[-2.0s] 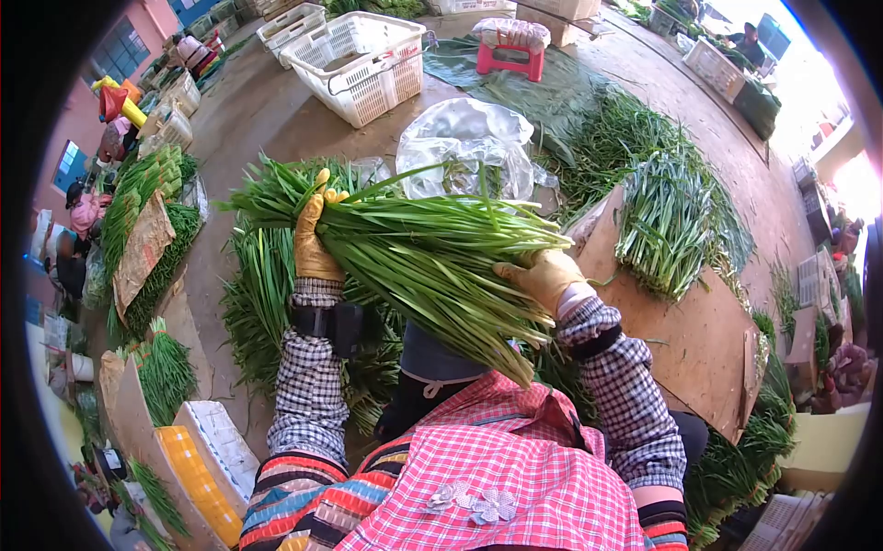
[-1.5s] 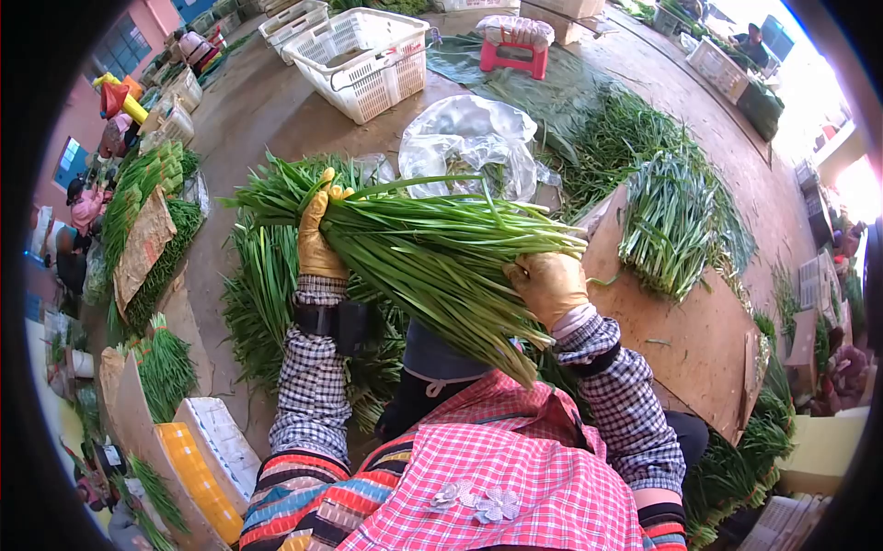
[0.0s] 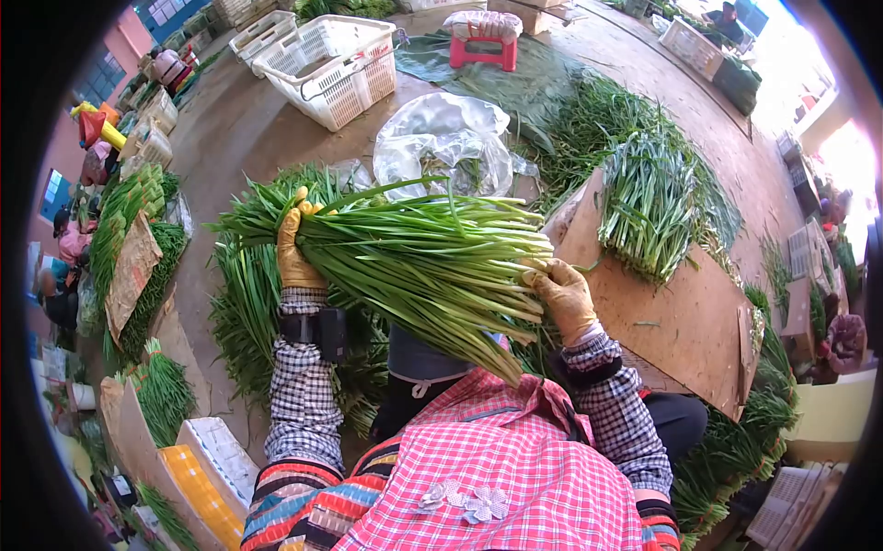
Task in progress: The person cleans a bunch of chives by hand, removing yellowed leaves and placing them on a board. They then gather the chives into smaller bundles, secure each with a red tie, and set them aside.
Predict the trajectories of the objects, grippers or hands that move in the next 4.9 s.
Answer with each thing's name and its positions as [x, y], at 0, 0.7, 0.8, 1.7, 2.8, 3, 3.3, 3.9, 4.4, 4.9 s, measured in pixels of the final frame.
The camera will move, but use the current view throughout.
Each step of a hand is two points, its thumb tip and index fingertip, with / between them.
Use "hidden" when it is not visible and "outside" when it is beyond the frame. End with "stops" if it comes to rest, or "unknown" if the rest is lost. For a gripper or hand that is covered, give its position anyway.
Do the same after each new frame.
left hand: [294, 213]/[302, 193] [295, 209]/[305, 183] [293, 210]/[302, 184] [297, 210]/[307, 183] [288, 221]/[301, 182] [288, 220]/[300, 184] [292, 220]/[305, 175] [292, 222]/[307, 175] [291, 223]/[304, 179] [290, 228]/[301, 192]
right hand: [527, 275]/[524, 266] [513, 285]/[521, 259] [508, 278]/[511, 260] [585, 367]/[592, 358] [553, 293]/[546, 307] [578, 357]/[578, 346] [499, 272]/[482, 241] [455, 246]/[448, 225] [492, 241]/[484, 229] [571, 363]/[568, 338]

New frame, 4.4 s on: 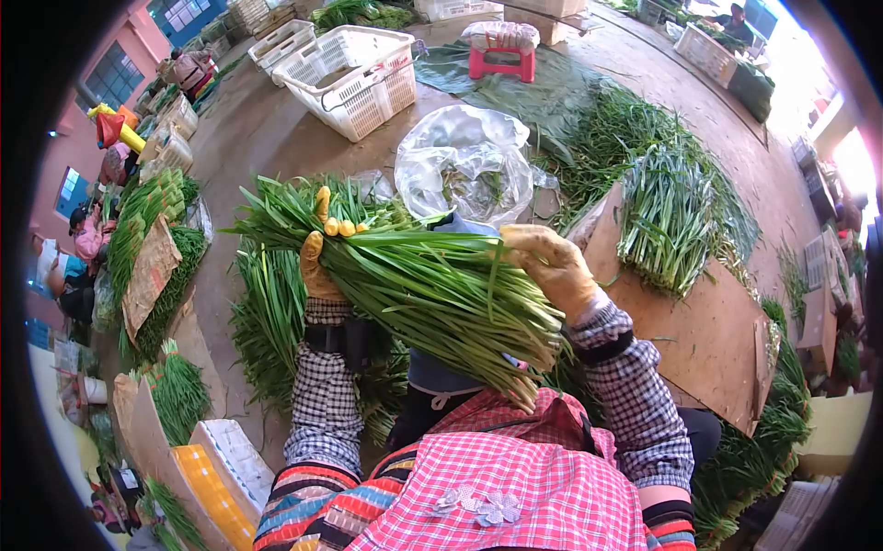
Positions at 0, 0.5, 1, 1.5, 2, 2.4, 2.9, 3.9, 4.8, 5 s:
bunch of green chives: [411, 278] [423, 285] [422, 283] [426, 285] [429, 283] [426, 282] [429, 285] [420, 289] [429, 287] [430, 287]
left hand: [315, 237]/[327, 193] [313, 241]/[324, 205] [309, 244]/[323, 213] [314, 241]/[328, 212] [316, 239]/[327, 214] [316, 238]/[329, 217] [320, 241]/[332, 223] [319, 236]/[328, 217] [320, 241]/[333, 229] [319, 242]/[333, 229]
right hand: [513, 258]/[506, 246] [588, 379]/[586, 353] [582, 390]/[590, 381] [562, 347]/[559, 354] [585, 364]/[593, 350] [567, 348]/[570, 349] [573, 364]/[571, 335] [543, 346]/[542, 335] [561, 336]/[558, 337] [580, 349]/[587, 353]

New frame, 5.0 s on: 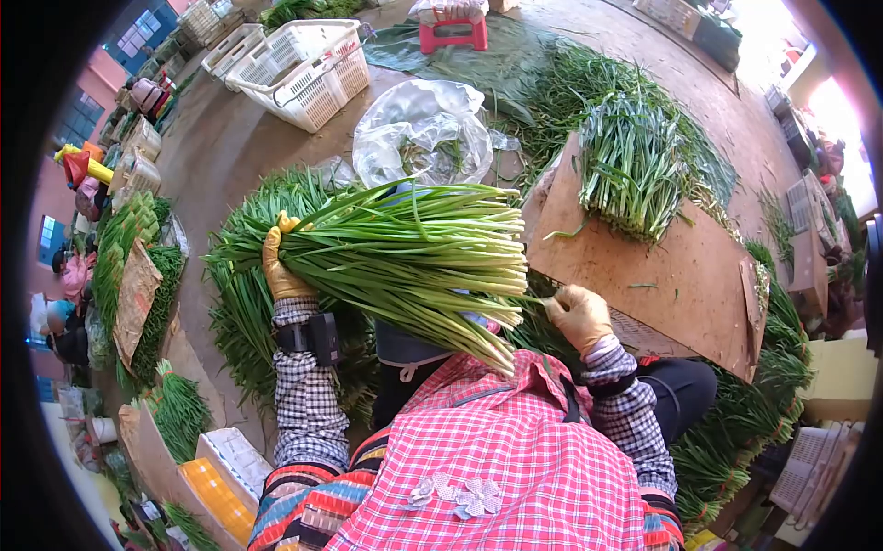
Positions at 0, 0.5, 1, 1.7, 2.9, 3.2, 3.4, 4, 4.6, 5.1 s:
bunch of green chives: [385, 259] [384, 258] [375, 257] [355, 252] [366, 255] [370, 254] [363, 252] [354, 254] [347, 252] [347, 250]
left hand: [272, 231]/[284, 217] [273, 233]/[286, 219] [273, 232]/[283, 219] [268, 223]/[278, 205] [271, 225]/[279, 207] [274, 222]/[283, 203] [271, 225]/[279, 204] [272, 223]/[279, 203] [270, 217]/[277, 191] [262, 219]/[275, 188]
right hand: [549, 304]/[557, 307] [565, 333]/[569, 318] [539, 318]/[547, 321] [459, 255]/[451, 210] [578, 307]/[578, 301] [484, 296]/[476, 278] [463, 278]/[460, 236] [435, 264]/[425, 256] [385, 250]/[343, 229] [485, 209]/[476, 220]

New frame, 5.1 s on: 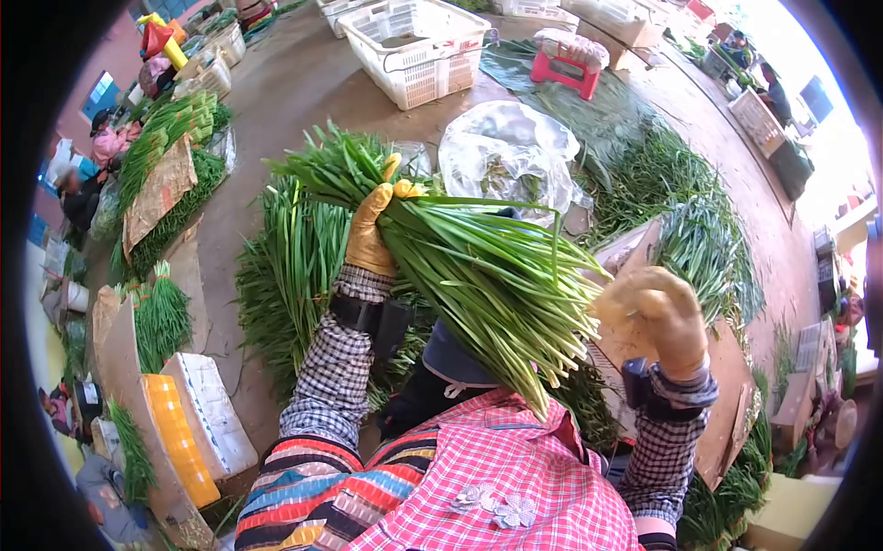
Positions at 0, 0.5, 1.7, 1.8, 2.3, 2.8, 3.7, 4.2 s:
bunch of green chives: [455, 258] [461, 265] [462, 274] [464, 276] [469, 269] [466, 271] [479, 275] [474, 274]
left hand: [383, 187]/[400, 159] [373, 198]/[388, 164] [368, 206]/[390, 162] stops
right hand: [637, 295]/[621, 297] [517, 360]/[506, 324] [608, 331]/[607, 324] [587, 318]/[587, 314] [532, 279]/[532, 243] [612, 252]/[595, 253] [584, 335]/[593, 324] [577, 317]/[578, 319]

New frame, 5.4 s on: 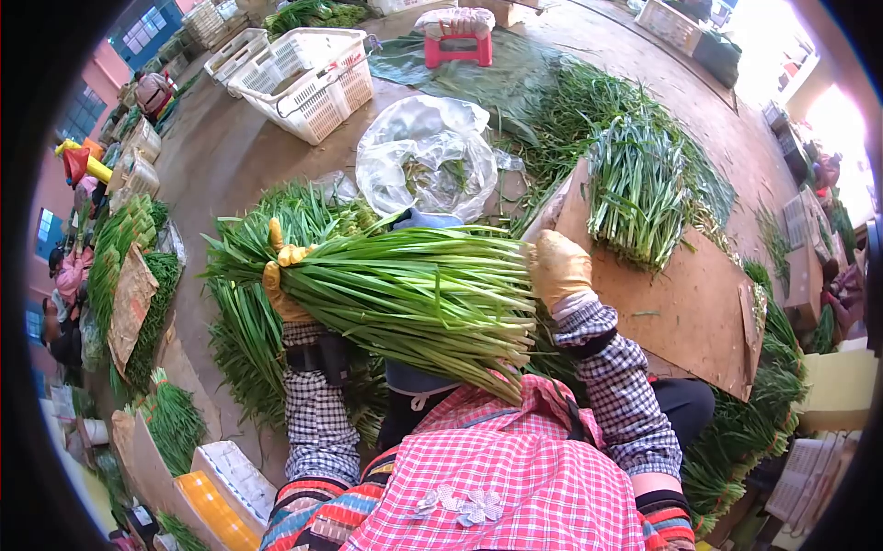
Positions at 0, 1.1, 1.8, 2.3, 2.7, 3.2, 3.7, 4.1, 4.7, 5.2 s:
right hand: [529, 252]/[540, 253] [529, 294]/[529, 277] [507, 281]/[498, 271] [518, 305]/[510, 298] [560, 339]/[561, 324] [535, 331]/[529, 322] [503, 345]/[520, 332] [560, 335]/[566, 328] [557, 339]/[565, 330] [560, 324]/[563, 314]

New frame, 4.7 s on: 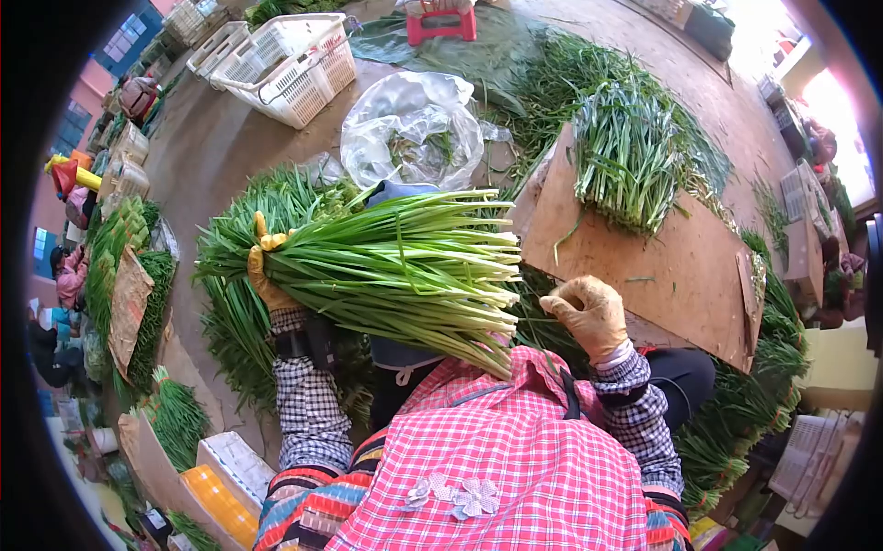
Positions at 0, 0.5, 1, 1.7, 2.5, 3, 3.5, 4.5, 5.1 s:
bunch of green chives: [375, 267] [375, 268] [374, 264] [377, 265] [377, 263] [365, 260] [344, 240] [309, 240] [304, 242]
left hand: [254, 251]/[262, 215] [255, 251]/[263, 217] [256, 252]/[262, 217] [257, 253]/[265, 218] [258, 251]/[267, 219] [251, 228]/[260, 204] [240, 195]/[247, 163] [237, 201]/[249, 150] [247, 186]/[259, 142]
right hand: [544, 306]/[552, 297] [546, 290]/[550, 280] [540, 295]/[540, 299] [514, 278]/[506, 275] [528, 264]/[531, 239] [555, 294]/[562, 260] [543, 311]/[539, 289] [488, 250]/[463, 259] [455, 286]/[436, 243]

